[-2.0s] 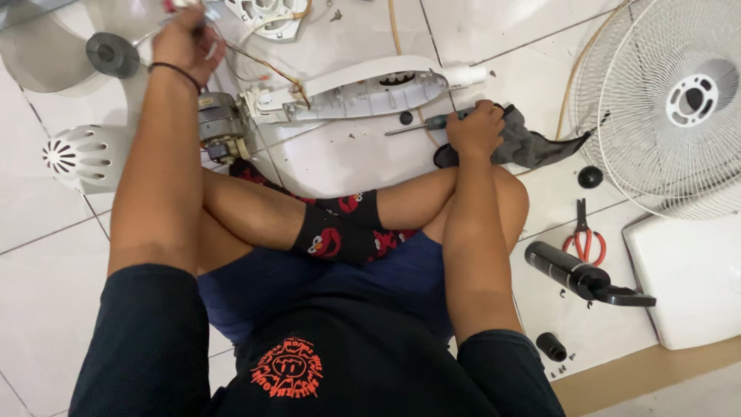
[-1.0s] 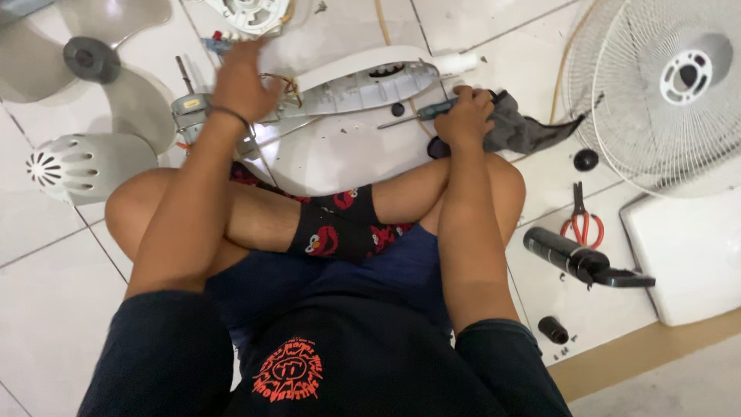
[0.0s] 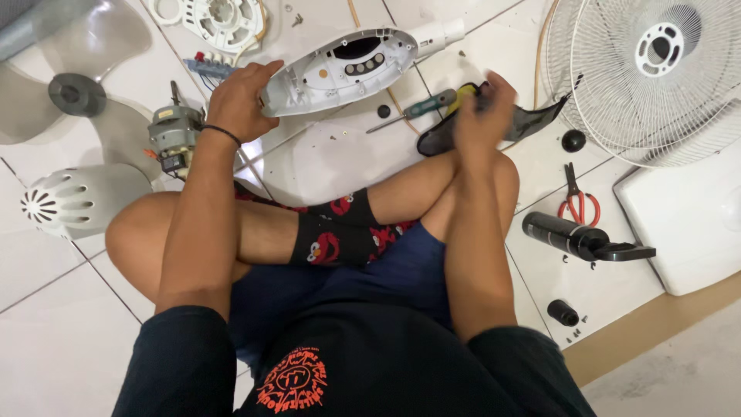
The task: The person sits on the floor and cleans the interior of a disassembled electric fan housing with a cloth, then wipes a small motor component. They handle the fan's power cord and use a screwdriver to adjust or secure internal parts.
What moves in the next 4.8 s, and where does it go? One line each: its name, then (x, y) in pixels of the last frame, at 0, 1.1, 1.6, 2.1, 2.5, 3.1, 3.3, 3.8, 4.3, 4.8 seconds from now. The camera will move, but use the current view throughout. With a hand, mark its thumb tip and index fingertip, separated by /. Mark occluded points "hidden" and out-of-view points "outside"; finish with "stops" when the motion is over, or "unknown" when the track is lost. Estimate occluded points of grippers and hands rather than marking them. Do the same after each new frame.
white plastic fan housing: (345, 73) (353, 63) (355, 73) (354, 55) (359, 43) (353, 61) (353, 53) (352, 53) (354, 56) (357, 45)
grey and yellow cloth: (509, 120) (509, 120) (468, 131) (384, 83) (377, 69) (363, 73) (375, 76) (368, 78) (427, 77) (374, 66)
left hand: (275, 122)/(281, 65) (281, 115)/(290, 58) (285, 121)/(292, 63) (290, 113)/(297, 54) (292, 112)/(294, 48) (293, 118)/(299, 58) (295, 115)/(299, 52) (292, 116)/(294, 52) (288, 112)/(294, 51) (293, 107)/(296, 46)
right hand: (469, 95)/(490, 75) (548, 205)/(581, 208) (486, 130)/(504, 119) (323, 89)/(334, 59) (332, 80)/(348, 53) (376, 56)/(389, 38) (362, 62)/(372, 49) (356, 70)/(367, 56) (478, 70)/(467, 67) (328, 96)/(317, 52)

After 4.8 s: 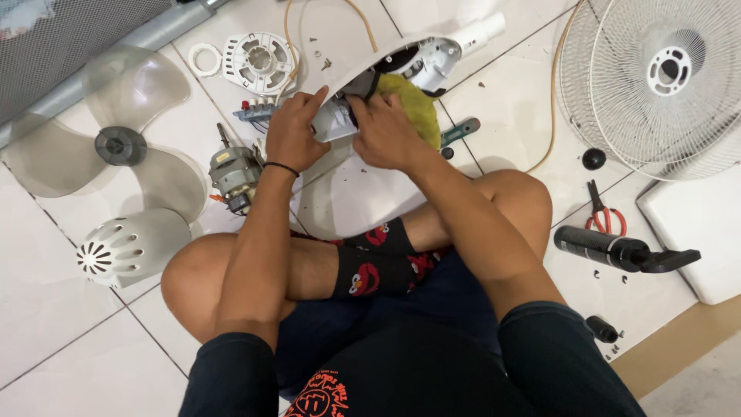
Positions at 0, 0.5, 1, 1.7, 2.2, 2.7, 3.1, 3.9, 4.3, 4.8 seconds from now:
white plastic fan housing: (382, 83) (386, 98) (389, 89) (383, 82) (385, 78) (388, 82) (388, 78) (386, 71) (376, 61) (385, 73)
grey and yellow cloth: (402, 102) (401, 114) (400, 109) (440, 108) (451, 83) (445, 101) (413, 121) (439, 84) (446, 33) (453, 69)
left hand: (325, 143)/(329, 90) (325, 149)/(334, 99) (325, 146)/(332, 92) (322, 140)/(326, 83) (325, 138)/(326, 81) (325, 140)/(329, 83) (326, 139)/(329, 81) (329, 135)/(328, 77) stops
right hand: (359, 131)/(349, 93) (377, 144)/(365, 127) (398, 140)/(387, 129) (470, 111)/(479, 97) (440, 118)/(439, 94) (442, 128)/(438, 116) (413, 150)/(402, 139) (442, 95)/(448, 38) (449, 61)/(443, 20) (461, 73)/(459, 66)

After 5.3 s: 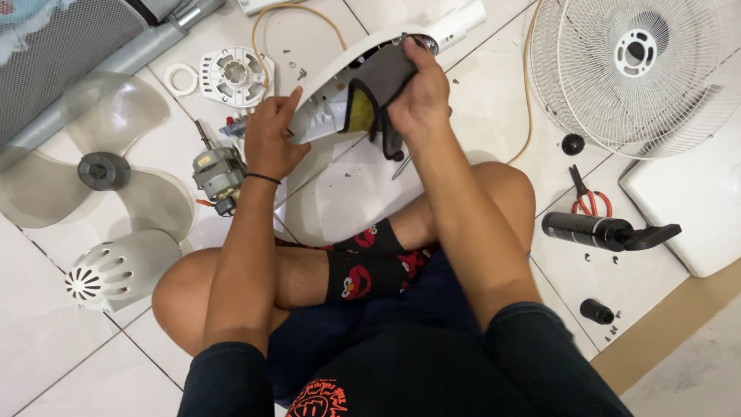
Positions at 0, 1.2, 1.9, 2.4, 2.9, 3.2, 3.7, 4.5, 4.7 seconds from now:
white plastic fan housing: (358, 76) (356, 77) (364, 77) (344, 65) (364, 63) (369, 65) (376, 65) (367, 72) (370, 79)
grey and yellow cloth: (377, 88) (386, 80) (365, 89) (391, 100) (361, 104) (374, 94) (366, 104) (354, 96) (354, 105)
left hand: (306, 146)/(303, 90) (312, 142)/(306, 84) (319, 149)/(310, 91) (311, 136)/(297, 77) (322, 137)/(307, 83) (322, 142)/(313, 85) (319, 131)/(313, 88) (317, 144)/(308, 84) (316, 149)/(312, 91)
right hand: (410, 39)/(399, 35) (404, 71)/(401, 52) (379, 53)/(374, 47) (425, 81)/(397, 68) (336, 84)/(344, 45) (329, 98)/(358, 57) (313, 110)/(337, 69) (362, 128)/(361, 99) (354, 132)/(350, 119)

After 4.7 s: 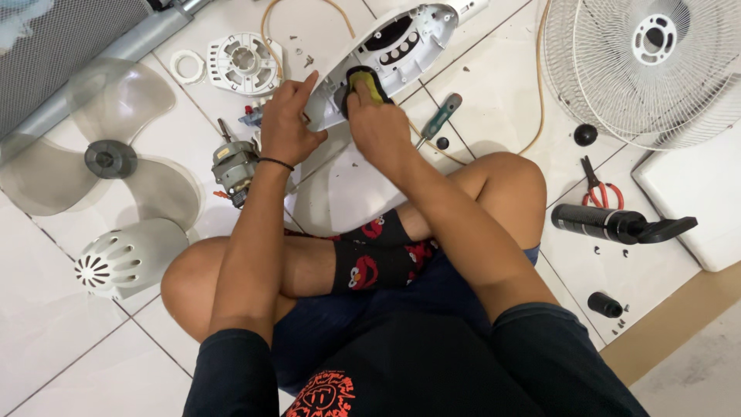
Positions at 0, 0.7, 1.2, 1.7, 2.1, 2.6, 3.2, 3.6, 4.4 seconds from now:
white plastic fan housing: (380, 61) (369, 67) (389, 73) (384, 66) (366, 59) (362, 61) (371, 66) (366, 61) (375, 73)
grey and yellow cloth: (362, 89) (349, 104) (334, 129) (309, 142) (334, 116) (331, 123) (335, 132) (361, 120) (358, 105)
left hand: (323, 134)/(319, 74) (289, 170)/(312, 176) (268, 132)/(280, 128) stops
right hand: (362, 117)/(359, 104) (359, 115)/(351, 109) (335, 140)/(328, 116) (309, 150)/(301, 126) (346, 129)/(341, 106) (320, 141)/(318, 139) (351, 136)/(332, 123) (383, 113)/(378, 84) (364, 103)/(356, 86)

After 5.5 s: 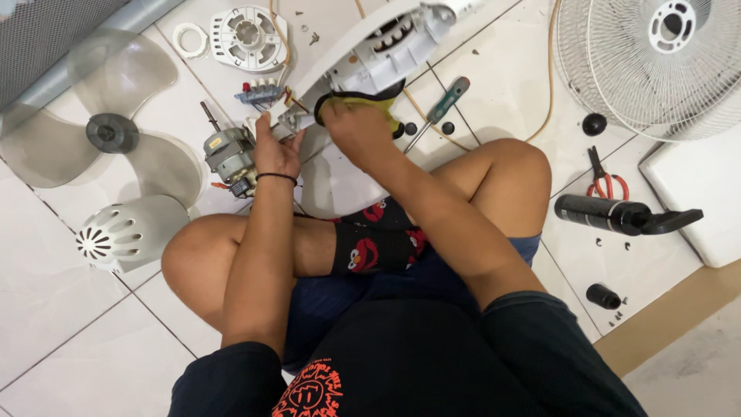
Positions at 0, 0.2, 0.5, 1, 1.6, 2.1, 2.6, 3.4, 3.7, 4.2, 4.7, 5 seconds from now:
white plastic fan housing: (373, 54) (353, 46) (363, 59) (373, 75) (384, 99) (376, 101) (376, 76) stops
grey and yellow cloth: (365, 107) (388, 112) (579, 113) (535, 127) (532, 128) (532, 128) (536, 124) (531, 122) (531, 90) (366, 123) (355, 123) (358, 119)
blue push-button switch assembly: (261, 93) (261, 93) (261, 93) (261, 93) (261, 93) (247, 106) (256, 97) (258, 106) (315, 113) (327, 124) (332, 112) (331, 111)
left hand: (262, 114)/(273, 110) (258, 111)/(269, 106) (263, 113)/(273, 108) (267, 117)/(274, 111) (271, 124)/(279, 126) (239, 110)/(223, 88) (257, 111)/(240, 93) (241, 116)/(235, 102) (296, 111)/(287, 95) (317, 121)/(307, 100) (344, 136)/(335, 119) (342, 133)/(339, 122)
right hand: (337, 123)/(334, 117) (405, 129)/(405, 104) (641, 103)/(670, 86) (520, 112)/(537, 98) (440, 99)/(458, 59) (459, 88)/(470, 68) (460, 113)/(493, 92) (472, 98)/(487, 90) (568, 86)/(563, 81) (385, 128)/(371, 107) (362, 124)/(358, 110) (366, 123)/(375, 118)

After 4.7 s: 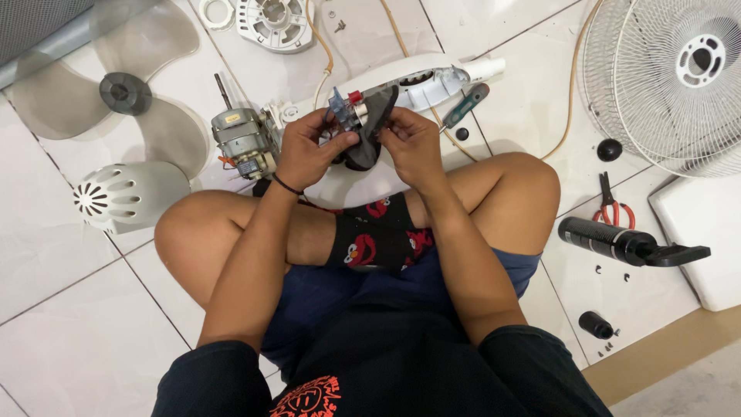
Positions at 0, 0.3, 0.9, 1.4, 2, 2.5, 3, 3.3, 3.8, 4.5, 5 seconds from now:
grey and yellow cloth: (370, 127) (373, 123) (358, 132) (358, 134) (360, 134) (367, 123) (373, 122) (352, 134) (354, 134) stops
blue push-button switch assembly: (346, 110) (346, 109) (335, 93) (345, 98) (354, 100) (333, 91) (328, 92) (330, 89) (333, 88) (341, 94) (343, 94)
left hand: (355, 138)/(349, 118) (354, 134)/(352, 122) (343, 119)/(340, 118) (347, 123)/(344, 115) (353, 125)/(343, 105) (337, 111)/(338, 107) (329, 108)/(339, 113) (332, 109)/(343, 109) (338, 112)/(343, 110) (347, 122)/(346, 110) (349, 122)/(345, 109)
right hand: (376, 128)/(373, 112) (379, 126)/(390, 122) (363, 122)/(359, 108) (365, 128)/(361, 113) (369, 115)/(365, 105) (378, 116)/(376, 98) (393, 98)/(390, 95) (356, 115)/(356, 107) (358, 116)/(361, 104) (362, 110)/(359, 105) (363, 106)/(360, 106)

